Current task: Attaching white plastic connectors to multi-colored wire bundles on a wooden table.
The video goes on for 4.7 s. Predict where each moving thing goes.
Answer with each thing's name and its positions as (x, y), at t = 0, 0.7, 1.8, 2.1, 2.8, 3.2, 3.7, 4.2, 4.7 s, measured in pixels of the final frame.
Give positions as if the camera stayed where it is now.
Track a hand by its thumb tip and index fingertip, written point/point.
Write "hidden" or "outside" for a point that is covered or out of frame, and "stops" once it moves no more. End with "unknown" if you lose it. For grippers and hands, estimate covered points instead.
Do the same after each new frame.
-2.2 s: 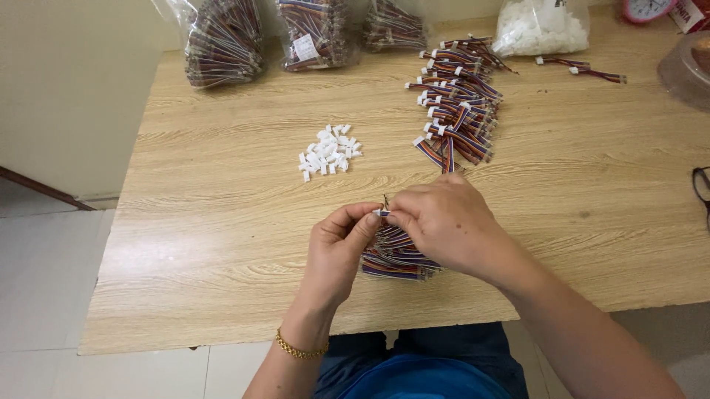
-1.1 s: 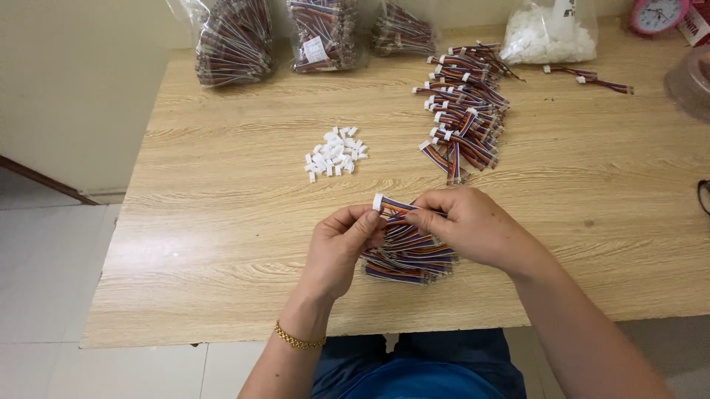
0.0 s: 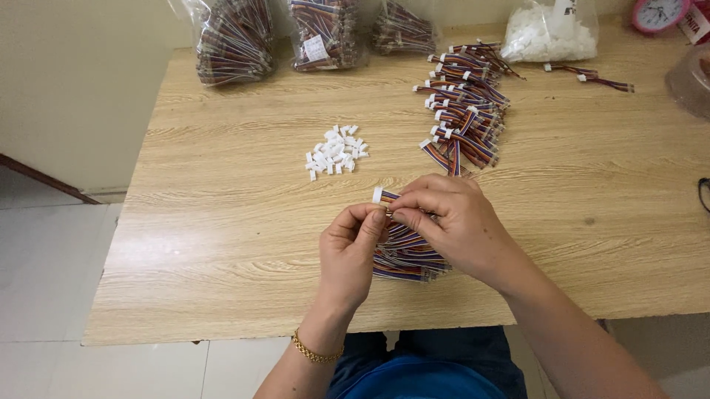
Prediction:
multi-colored wire bundle with white connector: (395, 199) (399, 206) (399, 211) (398, 211) (401, 215) (404, 218) (399, 215) (400, 213) (415, 180)
left hand: (381, 212)/(385, 211) (366, 201)/(372, 195) (376, 215)/(381, 203) (374, 214)/(380, 204) (378, 217)/(386, 206) (384, 223)/(390, 211) (384, 217)/(386, 205) (387, 217)/(390, 207) (376, 163)/(381, 154)
right hand: (396, 209)/(393, 213) (402, 215)/(405, 222) (403, 221)/(412, 231) (401, 220)/(410, 228) (402, 222)/(409, 232) (407, 226)/(414, 236) (401, 226)/(407, 233) (402, 222)/(409, 228) (431, 178)/(415, 179)

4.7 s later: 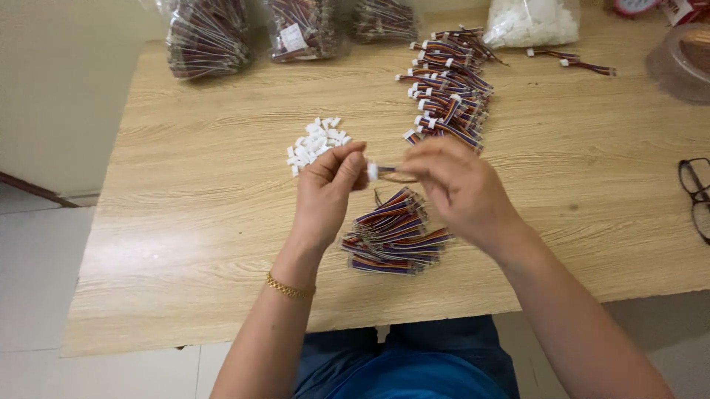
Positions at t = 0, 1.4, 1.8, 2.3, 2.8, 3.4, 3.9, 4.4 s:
multi-colored wire bundle with white connector: (397, 173) (454, 148) stops
multi-colored wire bundle without connector: hidden (392, 202) (396, 202) (402, 199) (403, 202) (421, 201) (402, 221) (403, 222)
left hand: (358, 156)/(364, 146) (383, 210)/(383, 199) (401, 209)/(409, 205) (408, 209)/(414, 208) (401, 208)/(410, 213) (392, 218)/(397, 225) (397, 229)/(396, 226) (398, 227)/(397, 229)
right hand: (414, 169)/(397, 171) (410, 203)/(407, 199) (409, 192)/(397, 189) (419, 197)/(410, 182) (420, 200)/(409, 180) (448, 195)/(452, 155) (407, 216)/(406, 220) (405, 216)/(412, 224)

